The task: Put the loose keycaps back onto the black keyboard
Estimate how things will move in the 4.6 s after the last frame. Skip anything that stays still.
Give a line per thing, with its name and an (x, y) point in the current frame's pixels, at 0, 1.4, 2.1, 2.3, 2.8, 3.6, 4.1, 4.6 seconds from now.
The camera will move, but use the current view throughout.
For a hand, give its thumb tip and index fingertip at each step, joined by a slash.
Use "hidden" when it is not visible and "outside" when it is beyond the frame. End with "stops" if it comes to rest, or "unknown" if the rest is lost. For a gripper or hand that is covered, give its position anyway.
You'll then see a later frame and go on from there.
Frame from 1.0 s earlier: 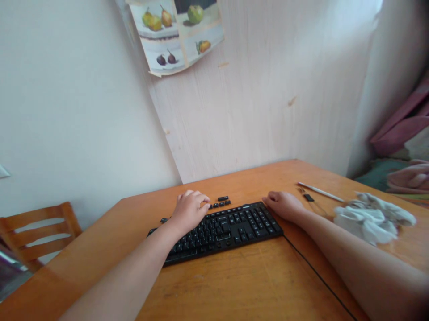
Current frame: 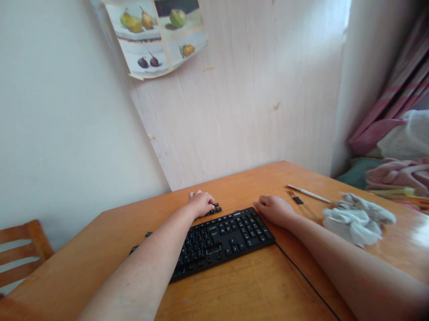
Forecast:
wide black keycap: (215, 205) (214, 248) stops
left hand: (214, 208)/(214, 207) (216, 251)/(215, 248) stops
right hand: (256, 203)/(263, 211) (256, 204)/(262, 211) (256, 204)/(262, 211) (256, 204)/(263, 212) (256, 204)/(263, 212) (256, 204)/(263, 212) (257, 204)/(262, 212) (235, 223)/(237, 225)

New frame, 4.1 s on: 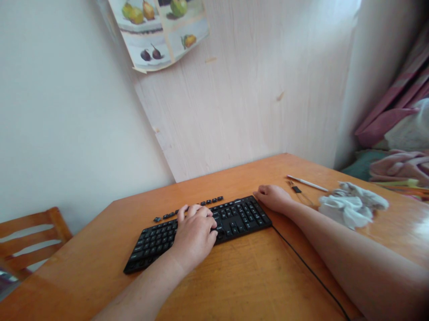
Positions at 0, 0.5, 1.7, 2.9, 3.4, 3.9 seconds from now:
left hand: (215, 232)/(218, 233) (214, 234)/(217, 232) (193, 222)/(201, 219) (207, 233)/(209, 232) (207, 234)/(208, 235) (207, 228)/(208, 233)
right hand: (256, 193)/(261, 200) (235, 208)/(236, 210) (225, 230)/(225, 230) (225, 230)/(222, 229) (226, 230)/(224, 230) (224, 229)/(219, 223)

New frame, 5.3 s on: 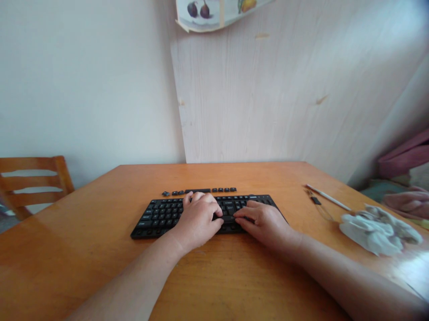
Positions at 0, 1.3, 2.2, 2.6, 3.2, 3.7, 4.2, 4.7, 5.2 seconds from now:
left hand: (222, 221)/(220, 220) (219, 221)/(219, 221) (210, 212)/(219, 216) (213, 220)/(222, 227) (211, 216)/(220, 222) (210, 211)/(218, 214) (184, 177)/(185, 176) (137, 176)/(138, 173) (138, 193)/(141, 192)
right hand: (241, 219)/(236, 220) (240, 221)/(234, 222) (245, 224)/(233, 220) (247, 225)/(234, 221) (248, 223)/(236, 219) (248, 222)/(236, 219) (255, 207)/(244, 202) (241, 214)/(233, 215) (232, 221)/(224, 221)

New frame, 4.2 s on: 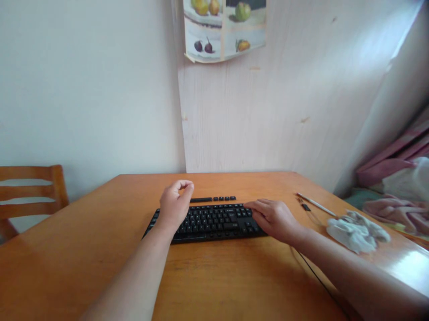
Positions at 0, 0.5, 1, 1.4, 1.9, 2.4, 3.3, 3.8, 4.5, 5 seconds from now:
left hand: (192, 186)/(192, 186) (147, 186)/(147, 183) (145, 202)/(147, 201) (154, 202)/(156, 204) (155, 201)/(157, 204) (157, 202)/(160, 205) stops
right hand: (255, 213)/(245, 209) (243, 219)/(236, 221) (235, 226)/(227, 227) (240, 226)/(232, 224) (241, 226)/(234, 226) (241, 226)/(233, 226) (240, 222)/(234, 224) (200, 206)/(200, 209) (169, 206)/(175, 204) (171, 206)/(175, 204)

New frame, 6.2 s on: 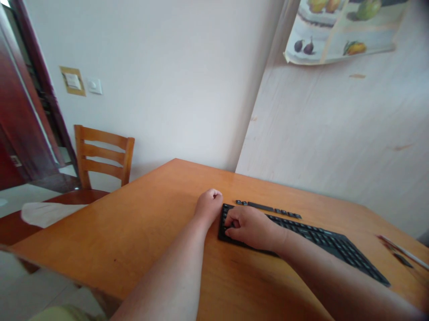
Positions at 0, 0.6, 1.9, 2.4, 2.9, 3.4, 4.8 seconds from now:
small black keycap: (229, 227) (227, 231) (225, 229) (225, 234) stops
right hand: (231, 234)/(230, 231) (228, 237)/(231, 237) (227, 232)/(229, 239) (230, 229)/(233, 237) (230, 230)/(228, 235) (230, 237)/(230, 237) (230, 233)/(233, 242)

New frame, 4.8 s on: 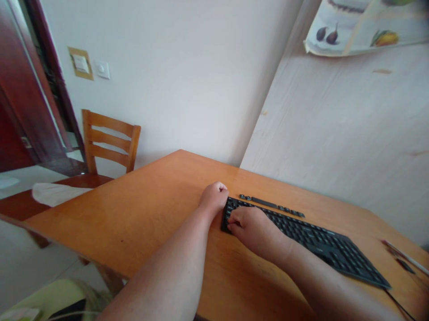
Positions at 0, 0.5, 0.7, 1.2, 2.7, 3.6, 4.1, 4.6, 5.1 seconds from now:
small black keycap: (242, 196) (242, 196) (242, 196) (242, 196) (244, 192) (239, 225) stops
right hand: (234, 225)/(235, 233) (235, 224)/(236, 233) (240, 222)/(238, 232) (239, 228)/(236, 238) (243, 196)/(242, 196) (240, 229)/(241, 230) (239, 229)/(243, 234) (243, 228)/(242, 235) (250, 232)/(238, 232)

